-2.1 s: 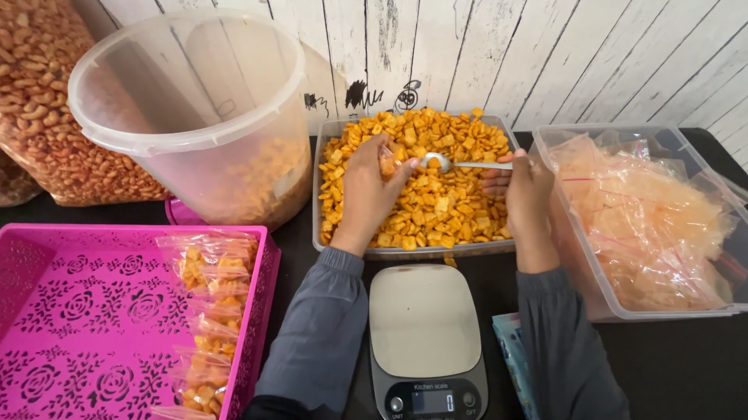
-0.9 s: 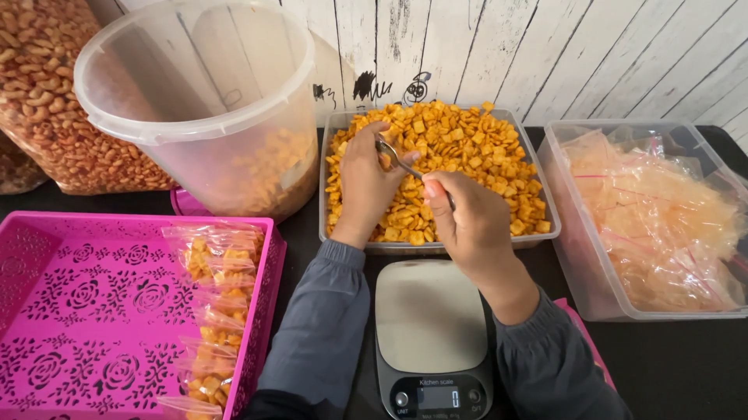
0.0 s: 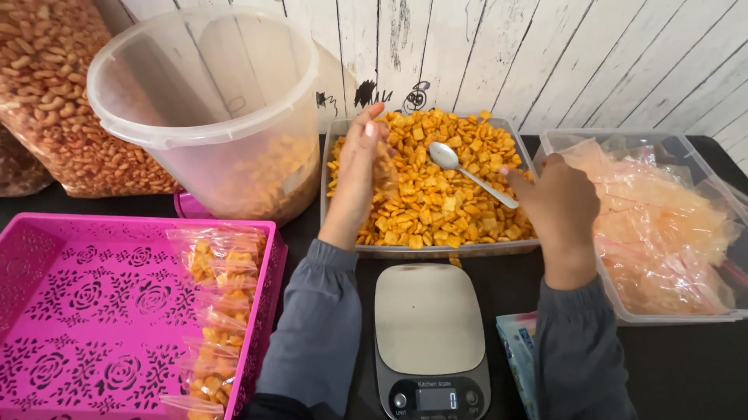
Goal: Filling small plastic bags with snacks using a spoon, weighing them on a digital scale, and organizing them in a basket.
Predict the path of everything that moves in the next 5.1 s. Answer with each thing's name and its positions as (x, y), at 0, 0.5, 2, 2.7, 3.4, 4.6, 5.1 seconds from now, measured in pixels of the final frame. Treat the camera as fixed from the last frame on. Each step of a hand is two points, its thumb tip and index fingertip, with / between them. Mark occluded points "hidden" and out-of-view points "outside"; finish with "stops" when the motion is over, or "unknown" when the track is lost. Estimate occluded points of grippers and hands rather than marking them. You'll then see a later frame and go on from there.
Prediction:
small clear zip bag: (381, 163) (438, 159) (441, 205) (433, 188) (439, 188) (337, 255) (390, 270)
small orange square cracker: hidden hidden hidden hidden (427, 283) (421, 276) (453, 269)
left hand: (372, 125)/(385, 105) (446, 185)/(429, 136) (441, 186)/(442, 177) (443, 207)/(429, 184) (454, 237)/(437, 201) (315, 241)/(314, 240) (373, 255)/(373, 254)
right hand: (496, 176)/(540, 179) (433, 175)/(430, 163) (452, 171)/(445, 165) (445, 171)/(445, 167) (454, 202)/(464, 179) (425, 279)/(424, 267) (451, 276)/(453, 254)

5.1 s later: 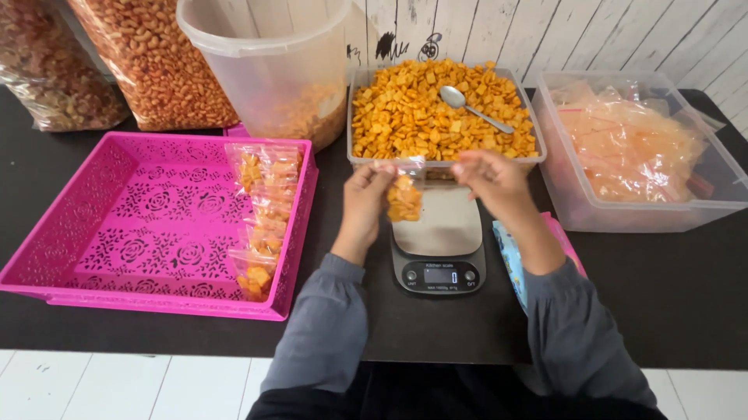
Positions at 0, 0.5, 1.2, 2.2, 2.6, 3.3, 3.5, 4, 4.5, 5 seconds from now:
small clear zip bag: (404, 192) (399, 190) (406, 196) (440, 212) (440, 212) (440, 212) (440, 214) (435, 178) (427, 167) (315, 159)
small orange square cracker: (459, 188) (484, 188) hidden hidden hidden hidden hidden hidden hidden hidden
left hand: (391, 167)/(391, 167) (385, 167)/(385, 167) (392, 173)/(393, 171) (380, 172)/(380, 167) (350, 174)/(355, 172) (365, 178)/(368, 175) (372, 180)/(375, 177) (430, 172)/(428, 167) (404, 163)/(404, 159) (279, 147)/(276, 138)
right hand: (455, 171)/(458, 157) (489, 189)/(491, 180) (514, 122)/(534, 93) (479, 170)/(481, 169) (492, 181)/(490, 183) (467, 181)/(470, 176) (450, 188)/(456, 178) (440, 169)/(441, 147) (445, 152)/(450, 130) (403, 155)/(405, 132)

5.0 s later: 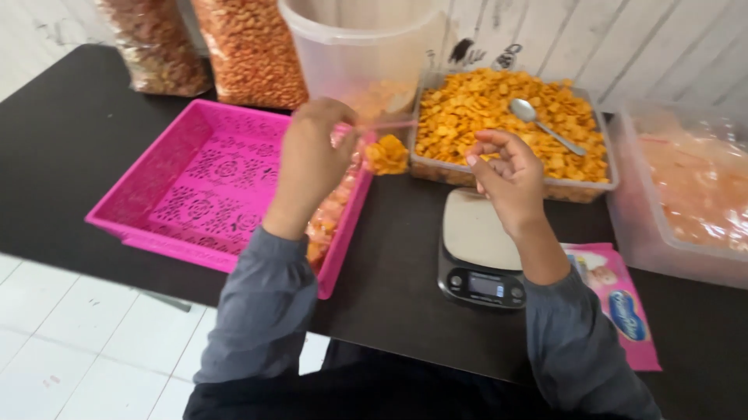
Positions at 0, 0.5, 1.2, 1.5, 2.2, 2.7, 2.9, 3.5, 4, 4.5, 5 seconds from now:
small clear zip bag: (387, 148) (288, 142) (312, 166) (317, 158) stops
small clear zip bag: hidden hidden hidden hidden hidden hidden hidden hidden hidden (691, 185) (644, 120)
left hand: (355, 132)/(355, 123) (270, 125)/(274, 125) (310, 169)/(290, 150) (311, 167)/(298, 152) (402, 135)/(394, 113) (514, 156)/(512, 138) (585, 176)/(586, 161) (663, 188)/(656, 165) (676, 183)/(672, 174) (688, 151)/(691, 147) (615, 103)/(620, 102)
right hand: (471, 158)/(477, 136) (429, 161)/(426, 150) (439, 166)/(434, 161) (437, 172)/(431, 167) (471, 162)/(465, 156) (544, 172)/(539, 165) (615, 168)/(606, 161) (696, 197)/(712, 183) (699, 191)/(695, 185) (704, 198)/(693, 200) (670, 154)/(681, 135)

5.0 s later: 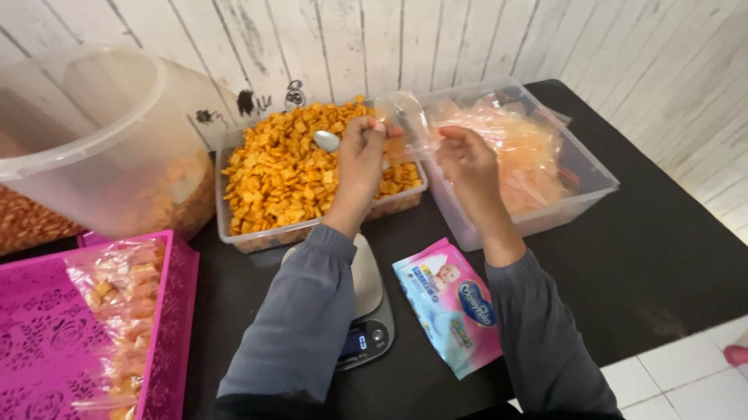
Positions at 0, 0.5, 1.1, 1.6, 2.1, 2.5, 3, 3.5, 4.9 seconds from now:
metal spoon: (334, 145) hidden hidden hidden hidden hidden hidden (351, 156) (368, 144)
small clear zip bag: (408, 131) (326, 134) (308, 140) (317, 124) (314, 119) (311, 135) (327, 143) (280, 124) (280, 134)
left hand: (378, 124)/(382, 121) (307, 131)/(283, 124) (285, 118)/(288, 114) (329, 147)/(325, 130) (314, 136)/(304, 134) (294, 125)/(278, 107) (335, 165)/(313, 108) (308, 140)/(265, 101) (300, 138)/(265, 110)
right hand: (440, 153)/(442, 132) (348, 148)/(350, 150) (330, 142)/(330, 140) (330, 135)/(334, 138) (343, 136)/(348, 134) (333, 133)/(327, 123) (333, 142)/(326, 129) (368, 168)/(379, 163) (390, 123)/(381, 134)

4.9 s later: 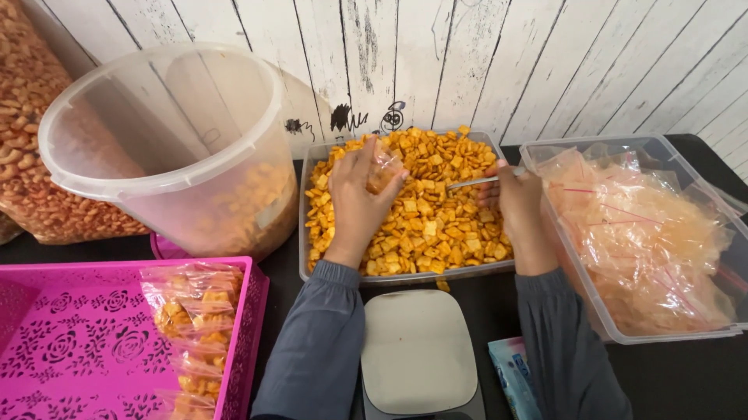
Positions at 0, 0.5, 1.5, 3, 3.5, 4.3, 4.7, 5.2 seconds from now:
metal spoon: (467, 182) (473, 166) (454, 154) (461, 170) (456, 172) (478, 148) (482, 140) (477, 171)
small clear zip bag: (385, 167) (391, 169) (392, 167) (369, 161) (372, 162) (389, 166) stops
left hand: (407, 175)/(374, 138) (411, 183)/(377, 139) (415, 181)/(380, 138) (396, 164)/(349, 129) (399, 167)/(353, 133) (411, 178)/(378, 141) stops
right hand: (501, 165)/(486, 173) (524, 145)/(506, 156) (492, 143)/(479, 145) (502, 152)/(490, 161) (483, 154)/(475, 163) (535, 135)/(515, 144) (534, 137)/(518, 137) (510, 158)/(496, 163)

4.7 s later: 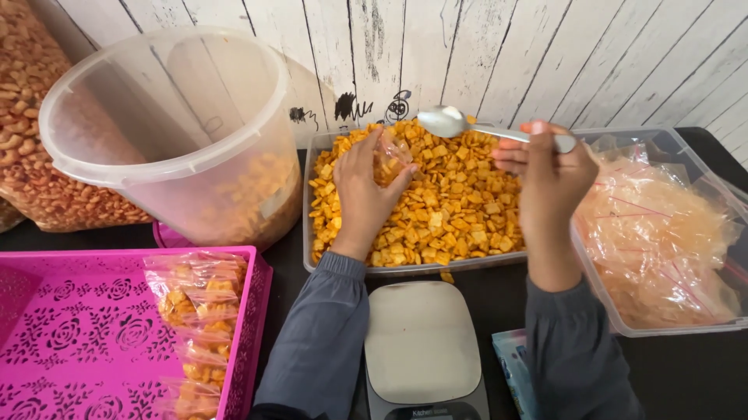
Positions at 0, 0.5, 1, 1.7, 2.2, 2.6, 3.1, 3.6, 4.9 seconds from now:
metal spoon: (491, 129) (483, 162) (499, 138) (472, 145) (468, 216) stops
small clear zip bag: (392, 156) (389, 156) (395, 158) (386, 150) (388, 145) (422, 190) (443, 249) (439, 287) (420, 308)
left hand: (415, 168)/(380, 128) (412, 166)/(377, 128) (419, 171)/(385, 131) (410, 163)/(372, 122) (419, 156)/(382, 121) (431, 206)/(410, 166) (439, 244)/(438, 225) (425, 277)/(432, 264) (324, 278)/(325, 272)
right hand: (544, 127)/(527, 127) (516, 149)/(501, 155) (553, 126)/(530, 135) (527, 141)/(509, 147) (428, 209)/(460, 151) (427, 222)/(422, 175) (449, 232)/(443, 207) (448, 258)/(445, 239) (494, 277)/(488, 272)

